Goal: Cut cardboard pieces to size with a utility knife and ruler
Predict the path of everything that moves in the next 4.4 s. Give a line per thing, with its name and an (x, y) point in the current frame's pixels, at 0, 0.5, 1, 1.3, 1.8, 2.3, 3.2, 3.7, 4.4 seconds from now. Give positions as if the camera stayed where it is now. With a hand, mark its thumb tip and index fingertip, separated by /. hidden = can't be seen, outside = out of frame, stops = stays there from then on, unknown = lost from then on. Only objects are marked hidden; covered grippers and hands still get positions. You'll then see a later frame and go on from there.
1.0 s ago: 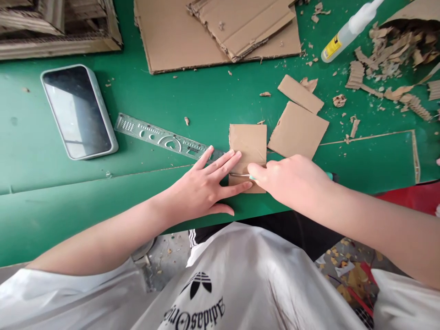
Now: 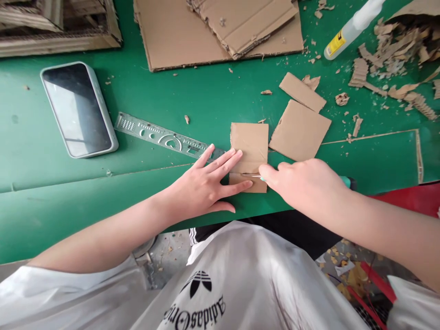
black and teal utility knife: (302, 180) (330, 183) (321, 178) (288, 169) hidden hidden hidden (287, 180) (263, 157)
cardboard square with ragged edge: (249, 153) (249, 153) (250, 153) (207, 102) (231, 142) (231, 173) (242, 194) (258, 148) (250, 111)
left hand: (234, 208)/(252, 183) (234, 207)/(253, 184) (235, 190)/(244, 182) (130, 120)/(155, 122) (186, 153)/(199, 149) (210, 167)/(201, 188) (221, 177)/(201, 210) (211, 159)/(217, 150) (216, 130)/(216, 125)
right hand: (285, 178)/(270, 174) (295, 178)/(299, 178) (298, 180)/(300, 164) (274, 175)/(270, 157) (228, 141)/(229, 121) (216, 176)/(236, 174) (233, 190)/(252, 192) (292, 166)/(293, 130) (270, 170)/(255, 154)

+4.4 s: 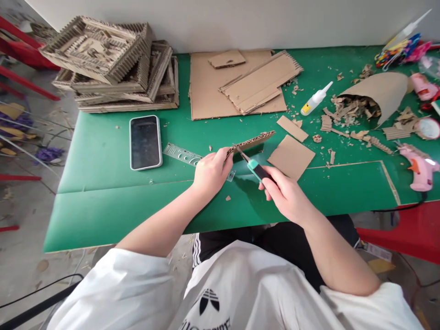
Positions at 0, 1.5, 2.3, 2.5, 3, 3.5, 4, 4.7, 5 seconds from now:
black and teal utility knife: (261, 172) (258, 169) (255, 167) (253, 167) (252, 166) (253, 167) (253, 168) stops
right hand: (265, 180)/(256, 171) (262, 179)/(254, 156) (256, 173)/(247, 151) (254, 174)/(247, 152) (252, 173)/(246, 152) (251, 173)/(246, 153) (250, 174)/(245, 154) stops

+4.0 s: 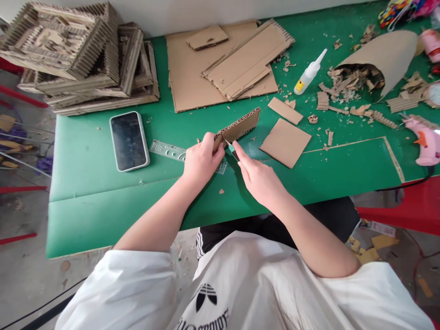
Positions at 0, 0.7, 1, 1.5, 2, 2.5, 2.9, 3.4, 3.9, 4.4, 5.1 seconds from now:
black and teal utility knife: (239, 158) (239, 160) (239, 162) (243, 165) (261, 170) (267, 176) (271, 179) stops
cardboard square with ragged edge: (241, 126) (242, 126) (242, 126) (237, 125) (230, 124) (231, 122) (219, 102) (177, 121) (201, 133) (209, 134) (147, 110)
short cardboard strip: hidden hidden hidden hidden (199, 136) (185, 102) stops
left hand: (220, 145)/(215, 143) (220, 145)/(214, 143) (220, 145)/(214, 142) (218, 145)/(212, 140) (205, 138)/(200, 133) (221, 140)/(215, 114) (209, 111)/(215, 108) (151, 121)/(201, 123) (196, 135)/(191, 125) (198, 138)/(195, 139) (139, 117)/(142, 124)
right hand: (240, 164)/(234, 143) (241, 166)/(235, 146) (242, 167)/(235, 147) (244, 170)/(238, 151) (264, 172)/(257, 155) (266, 177)/(267, 161) (235, 192)/(229, 174) (203, 149)/(206, 138) (218, 122)/(215, 121) (228, 118)/(238, 72) (210, 163)/(201, 151)

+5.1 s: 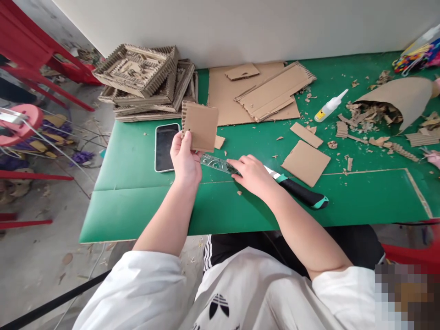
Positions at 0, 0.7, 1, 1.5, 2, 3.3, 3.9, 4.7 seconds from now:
clear plastic stencil ruler: (214, 163) (239, 137) (252, 136) (315, 94) (265, 162) (244, 183) (243, 181) (242, 179)
cardboard square with ragged edge: (200, 126) (203, 127) (197, 137) (241, 165) (253, 177) stops
narrow cardboard strip: (307, 135) (307, 135) (307, 135) (307, 135) (307, 135) (307, 124) (255, 170) (253, 169)
left hand: (192, 131)/(189, 136) (207, 138)/(193, 138) (200, 138)/(187, 140) (220, 159)/(228, 164) (229, 163)/(239, 164) (250, 210)/(250, 176) (254, 210)/(247, 172) (255, 211)/(248, 171)
right hand: (234, 174)/(227, 163) (246, 170)/(244, 180) (239, 163)/(235, 172) (270, 133)/(258, 139) (265, 188)/(270, 167) (302, 135)/(310, 122) (252, 176)/(259, 163) (256, 175)/(258, 166)

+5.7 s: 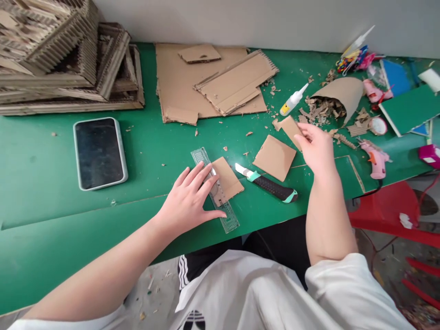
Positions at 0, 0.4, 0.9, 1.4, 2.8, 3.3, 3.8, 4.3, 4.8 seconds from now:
clear plastic stencil ruler: (214, 190) (215, 188) (214, 186) (214, 169) stops
narrow cardboard strip: (292, 132) (282, 136) (281, 138) (281, 138) (295, 141) (295, 141) (295, 141) (281, 141) (287, 134)
left hand: (227, 216)/(220, 175) (225, 209)/(221, 177) (229, 207)/(233, 187) (229, 194)/(230, 181) (267, 171)/(263, 163) (270, 170)/(266, 161) (253, 161)/(257, 152) (265, 175)/(277, 158) (283, 138)/(273, 133)
right hand: (298, 136)/(294, 123) (290, 138)/(283, 130) (288, 140)/(282, 131) (287, 141)/(279, 133) unknown

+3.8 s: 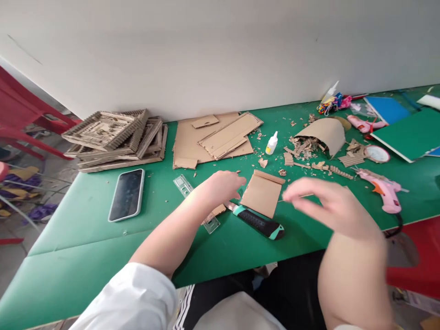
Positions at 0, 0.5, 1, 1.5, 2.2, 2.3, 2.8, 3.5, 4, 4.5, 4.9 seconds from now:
narrow cardboard strip: (269, 177) (265, 176) (265, 171) (262, 171) (262, 172) (262, 172) (264, 173) (265, 173) (265, 173) (282, 160) (279, 159)
plain cardboard square: (262, 194) (262, 194) (262, 194) (262, 194) (262, 194) (262, 194) (262, 194) (262, 194) (262, 194) (263, 194) (262, 183)
left hand: (236, 196)/(241, 187) (251, 209)/(262, 192) (258, 174)/(253, 171) (257, 171)/(255, 170) (256, 172)/(249, 173) (255, 172)/(248, 173) (255, 173)/(253, 174) (255, 172)/(256, 171) (255, 172)/(255, 171) (252, 205)/(267, 182) (258, 196)/(261, 167)

